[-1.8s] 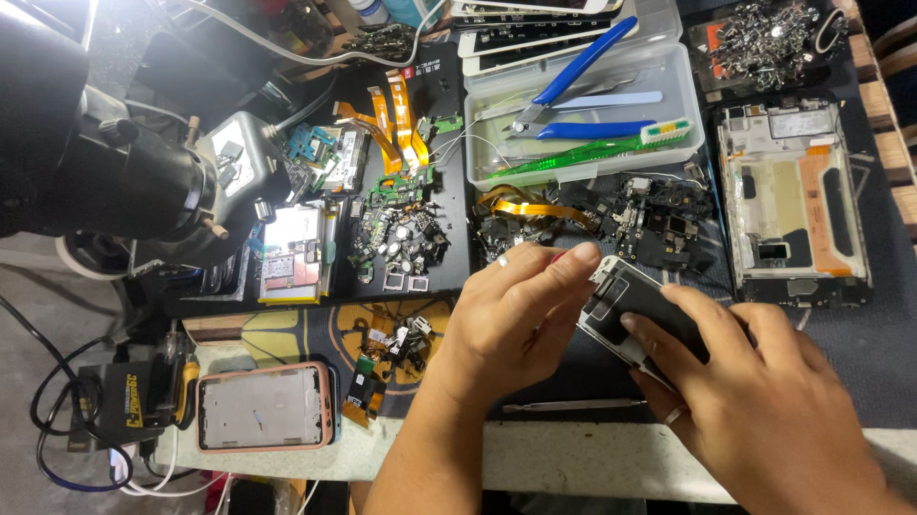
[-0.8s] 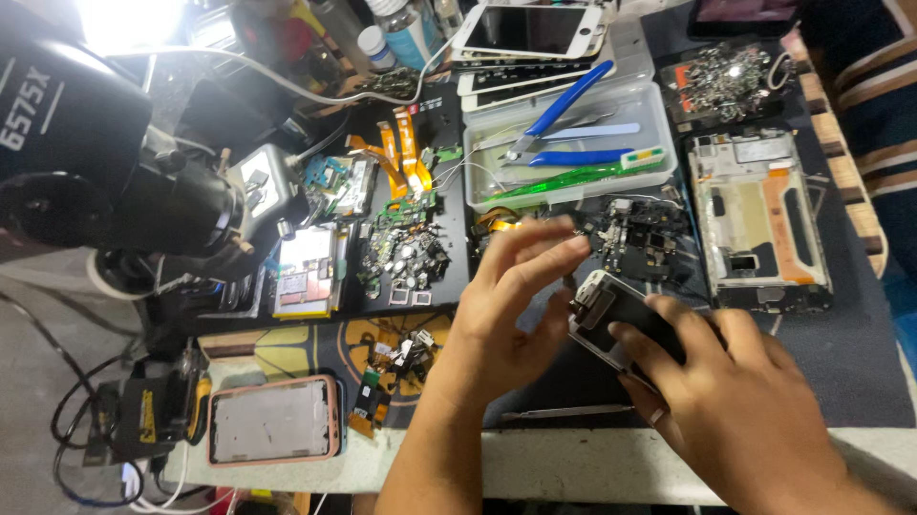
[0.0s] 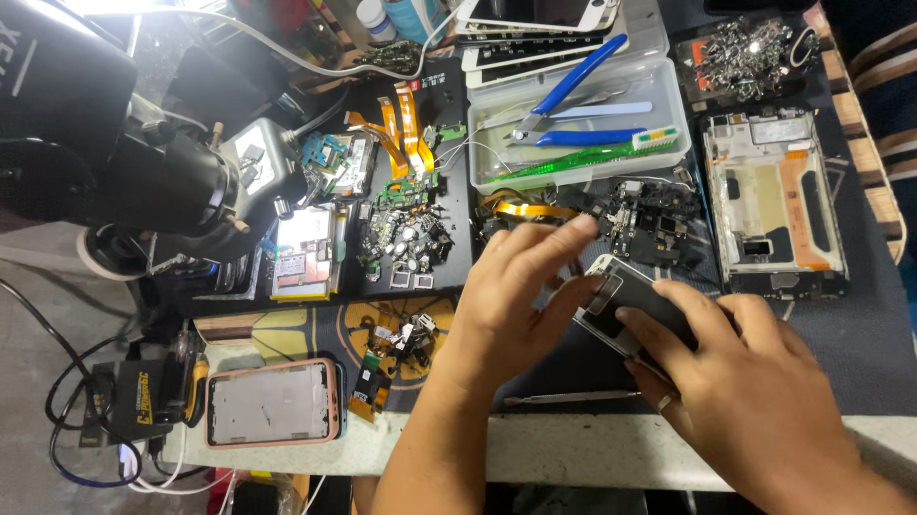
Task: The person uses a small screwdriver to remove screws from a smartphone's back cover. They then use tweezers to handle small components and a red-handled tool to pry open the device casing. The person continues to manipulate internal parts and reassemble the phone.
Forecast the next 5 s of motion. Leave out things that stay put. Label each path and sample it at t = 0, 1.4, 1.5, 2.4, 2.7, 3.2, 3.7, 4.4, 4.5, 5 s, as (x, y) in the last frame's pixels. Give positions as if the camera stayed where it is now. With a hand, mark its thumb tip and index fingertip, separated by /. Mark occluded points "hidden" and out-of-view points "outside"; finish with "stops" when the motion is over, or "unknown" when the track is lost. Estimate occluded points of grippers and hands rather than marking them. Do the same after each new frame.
small silver screwdriver with red cap: (575, 266) (570, 247) (567, 244) (553, 250) (580, 274) (592, 281) (576, 271) (586, 280) stops
left hand: (596, 280)/(590, 215) (596, 275)/(548, 203) (590, 269)/(537, 201) (568, 265)/(567, 209) (586, 295)/(562, 283) (588, 298)/(575, 285) (581, 290)/(564, 280) (584, 300)/(586, 271) (588, 302)/(588, 273) (588, 303)/(585, 280)

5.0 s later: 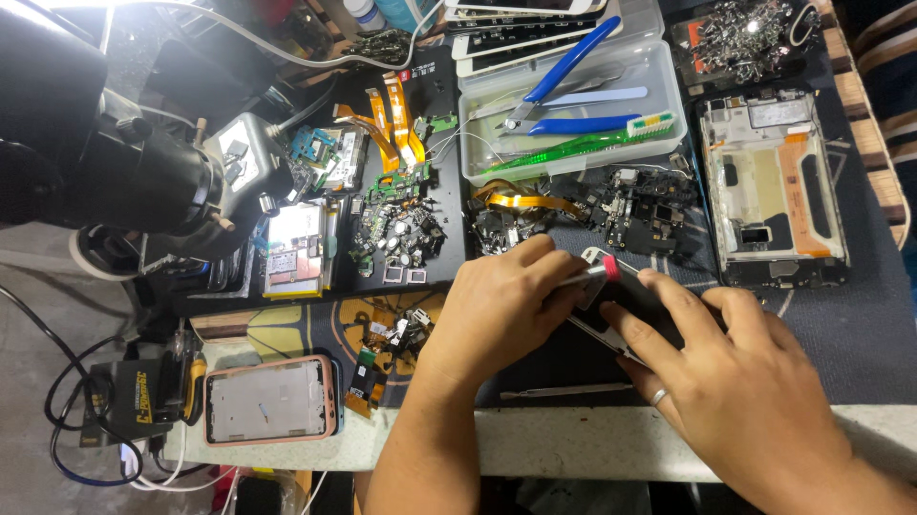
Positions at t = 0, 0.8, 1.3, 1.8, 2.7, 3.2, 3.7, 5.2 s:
small silver screwdriver with red cap: (580, 276) (558, 246) (541, 299) (586, 349) (574, 339) (547, 318) (561, 334) (566, 283)
white-edged phone screen assembly with dark metal back: (639, 313) (635, 312) (630, 312) (637, 329) (637, 338) (645, 342) (644, 342) (630, 321)
left hand: (581, 294)/(578, 270) (579, 282)/(577, 272) (538, 342)/(527, 326) (546, 354)/(586, 316) (543, 353)/(577, 315) (525, 348)/(562, 286) (533, 360)/(584, 305) (572, 299)/(552, 294)
right hand: (640, 378)/(622, 311) (632, 372)/(611, 308) (623, 369)/(612, 300) (637, 318)/(605, 272) (632, 310)/(617, 288) (652, 329)/(618, 297) (648, 293)/(643, 277) (608, 357)/(608, 284)

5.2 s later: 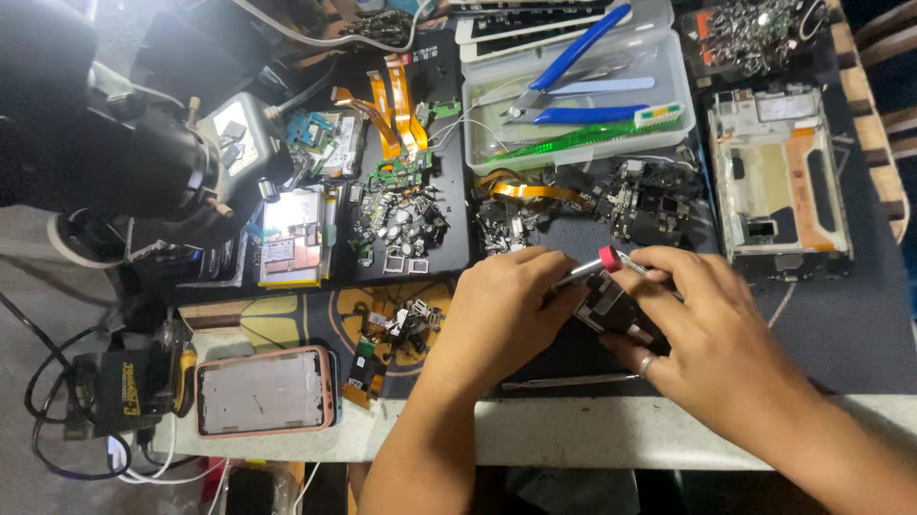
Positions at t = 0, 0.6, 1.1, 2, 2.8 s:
small silver screwdriver with red cap: (577, 273) (573, 268) (560, 262) (559, 263) (553, 264)
left hand: (584, 289)/(563, 284) (584, 294)/(561, 282) (574, 293)/(574, 283) (572, 299)/(568, 285) (571, 304)/(566, 286)
right hand: (617, 347)/(619, 274) (621, 344)/(617, 302) (614, 350)/(612, 308) (598, 306)/(604, 281) (614, 292)/(620, 279)

